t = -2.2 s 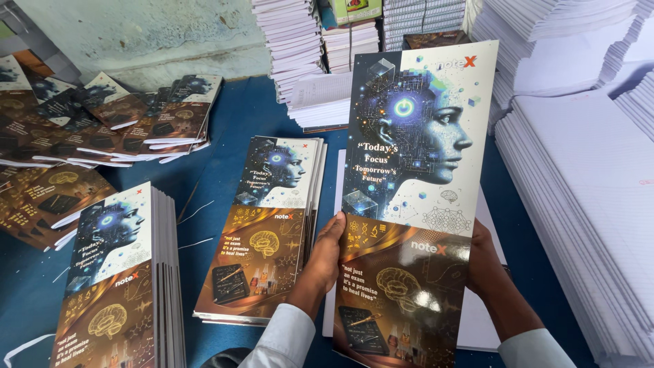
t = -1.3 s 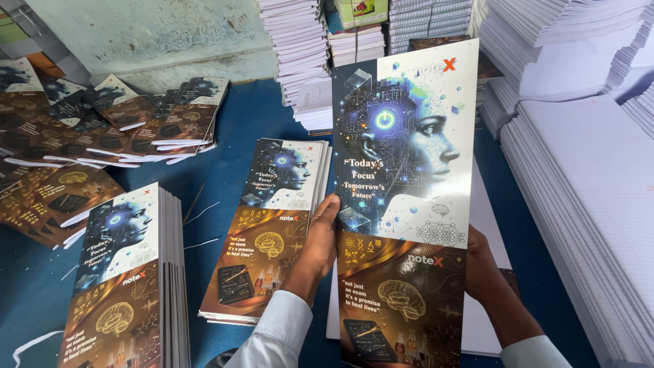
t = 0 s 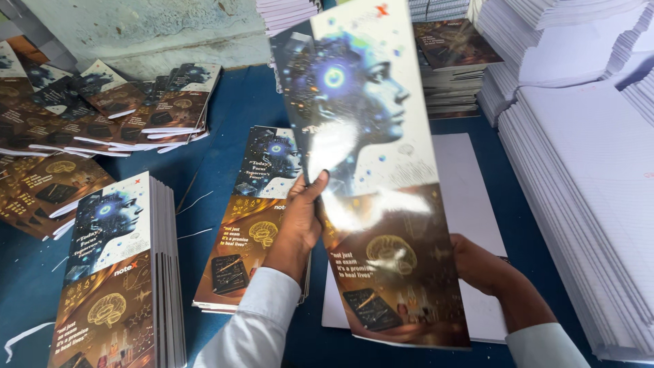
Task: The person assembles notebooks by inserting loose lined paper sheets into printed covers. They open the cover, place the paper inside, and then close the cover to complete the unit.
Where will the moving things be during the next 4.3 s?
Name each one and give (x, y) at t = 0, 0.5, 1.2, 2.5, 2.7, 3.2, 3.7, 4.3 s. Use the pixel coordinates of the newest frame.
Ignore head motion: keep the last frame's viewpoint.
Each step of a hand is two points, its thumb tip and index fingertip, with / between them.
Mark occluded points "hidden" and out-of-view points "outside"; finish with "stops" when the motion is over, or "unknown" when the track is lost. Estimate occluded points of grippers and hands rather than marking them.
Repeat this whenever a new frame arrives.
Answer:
notebook with glossy printed noteX cover: (376, 189) (367, 186) (388, 208) (237, 201) (191, 202) (87, 248) (95, 287) (103, 278)
left hand: (325, 174)/(328, 166) (317, 175)/(318, 167) (340, 191)/(344, 183) (201, 211)/(198, 189) (153, 216)/(151, 194) (45, 262)/(50, 240) (59, 294)/(61, 287) (70, 284)/(63, 283)
right hand: (427, 259)/(418, 259) (455, 209)/(437, 214) (427, 230)/(420, 211) (394, 247)/(401, 242) (397, 249)/(406, 244) (397, 267)/(411, 257) (399, 273)/(413, 261) (399, 277)/(412, 262)

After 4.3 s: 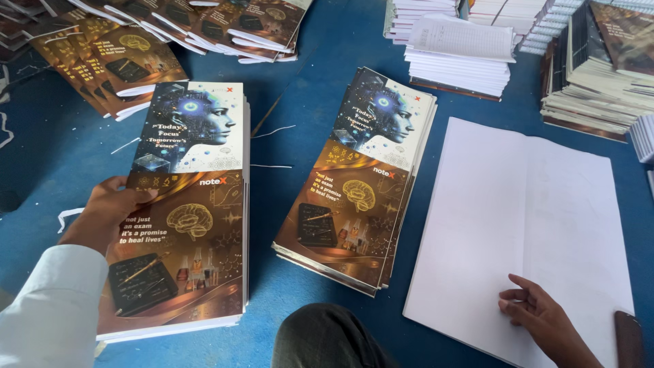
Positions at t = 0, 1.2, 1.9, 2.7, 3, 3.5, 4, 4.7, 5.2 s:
notebook with glossy printed noteX cover: (186, 194) (184, 194) (186, 195) (209, 185) stops
left hand: (155, 191)/(144, 186) (151, 195)/(145, 195) (153, 203)/(141, 207) (202, 174)/(180, 139) (307, 160)/(287, 125) (435, 224)/(425, 199) (428, 257)/(413, 246) (439, 259)/(434, 256) (443, 268)/(432, 255)
right hand: (502, 298)/(514, 284) (500, 298)/(512, 284) (502, 301)/(514, 283) (493, 302)/(504, 279) (490, 306)/(500, 279) (487, 311)/(498, 285) (485, 320)/(497, 291) (454, 320)/(454, 301) (465, 310)/(463, 321)

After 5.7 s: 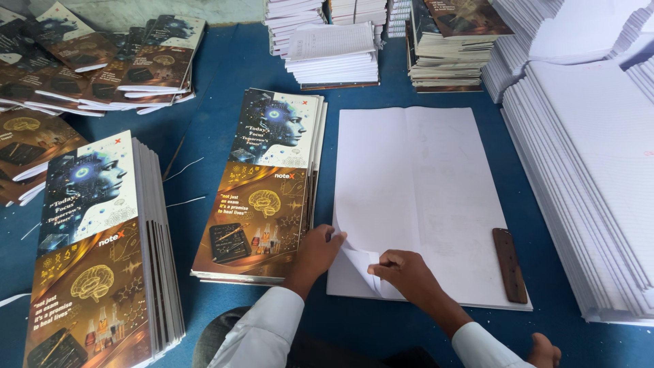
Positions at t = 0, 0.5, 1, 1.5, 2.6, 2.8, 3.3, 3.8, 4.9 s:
large white index sheet: (415, 194) (417, 193) (418, 193) (411, 193) (395, 193) stops
left hand: (343, 233)/(334, 232) (350, 224)/(342, 244) (340, 232)/(337, 240) (332, 227)/(329, 237) (333, 226)/(329, 228) (338, 229)/(336, 228) (344, 232)/(343, 232) (343, 233)/(343, 230) (340, 231)/(349, 220)
right hand: (370, 270)/(380, 277) (364, 272)/(373, 284) (453, 245)/(469, 223) (493, 249)/(502, 230) (596, 212)/(622, 202) (608, 222)/(633, 208) (599, 213)/(624, 209) (632, 204)/outside (645, 199)/outside

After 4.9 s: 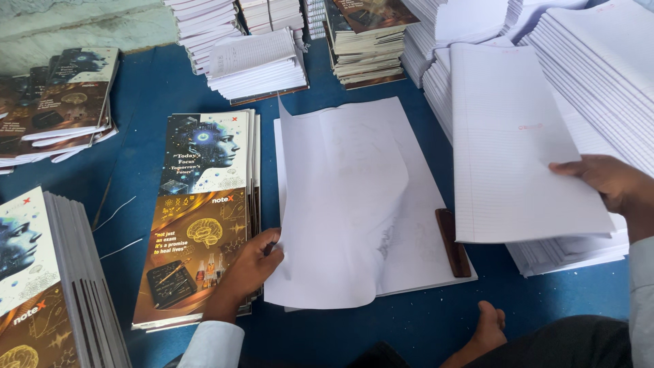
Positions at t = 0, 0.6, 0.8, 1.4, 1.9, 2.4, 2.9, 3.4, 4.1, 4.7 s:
large white index sheet: (337, 202) (333, 203) (330, 206) (329, 205) (323, 204) (316, 206) (315, 208) (316, 208) (314, 209) (331, 203)
folded bundle of lined paper: (513, 138) (453, 128) (436, 125) (404, 169) (383, 183) (368, 195) (367, 197) (368, 200) stops
left hand: (281, 252)/(290, 238) (283, 251)/(288, 231) (284, 252)/(287, 230) (278, 252)/(288, 233) (276, 256)/(286, 245) (271, 240)/(276, 241) (273, 240)/(281, 237) (277, 226)/(291, 231) (294, 217)/(307, 214) (351, 240)/(346, 216)
right hand: (552, 165)/(568, 174) (474, 138)/(477, 136) (440, 138)/(443, 131) (421, 180)/(425, 173) (406, 197)/(408, 189) (390, 207)/(394, 198) (392, 214)/(394, 207) (397, 216)/(402, 209) (396, 215)/(400, 213) (397, 220)/(404, 220)

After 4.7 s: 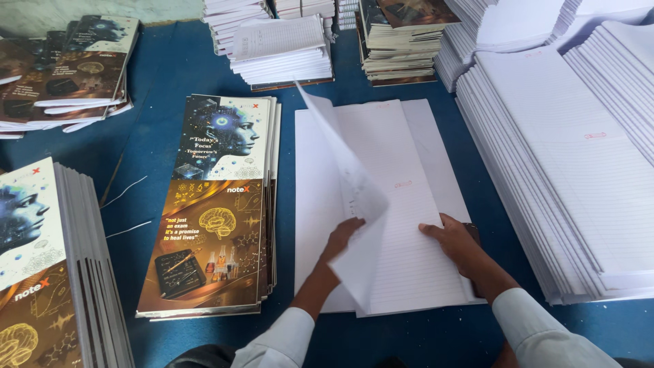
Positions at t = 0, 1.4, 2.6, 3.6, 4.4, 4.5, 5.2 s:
large white index sheet: (353, 202) (330, 219) (438, 164) (421, 188) (420, 181) stops
folded bundle of lined paper: (396, 204) (387, 228) (442, 220) hidden hidden hidden hidden
left hand: (372, 243)/(367, 217) (338, 228)/(341, 222) (387, 199)/(410, 164) (378, 162)/(382, 163) (376, 163)/(376, 161) (377, 165)/(376, 158) (373, 168)/(370, 165)
right hand: (422, 227)/(428, 227) (407, 226)/(413, 236) (453, 178)/(430, 175) (440, 200)/(425, 188) (441, 199)/(421, 187) (443, 197)/(422, 185) (437, 202)/(419, 192)

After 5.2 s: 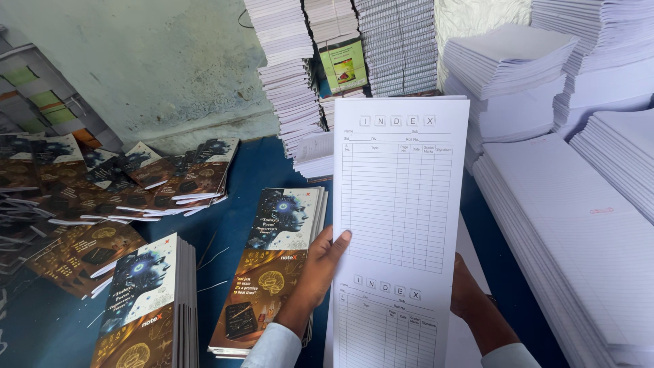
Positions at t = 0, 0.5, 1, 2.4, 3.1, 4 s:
large white index sheet: (395, 245) (393, 245) (394, 245) (399, 242) (412, 241) (391, 245)
left hand: (349, 234)/(356, 232) (349, 233)/(355, 231) (348, 233)/(356, 233) (363, 242)/(365, 237) (366, 250)/(371, 241) (355, 239)/(360, 232)
right hand: (420, 263)/(410, 255) (416, 268)/(408, 259) (418, 266)/(408, 256) (414, 274)/(407, 250) (451, 249)/(429, 239) (417, 248)/(415, 237)

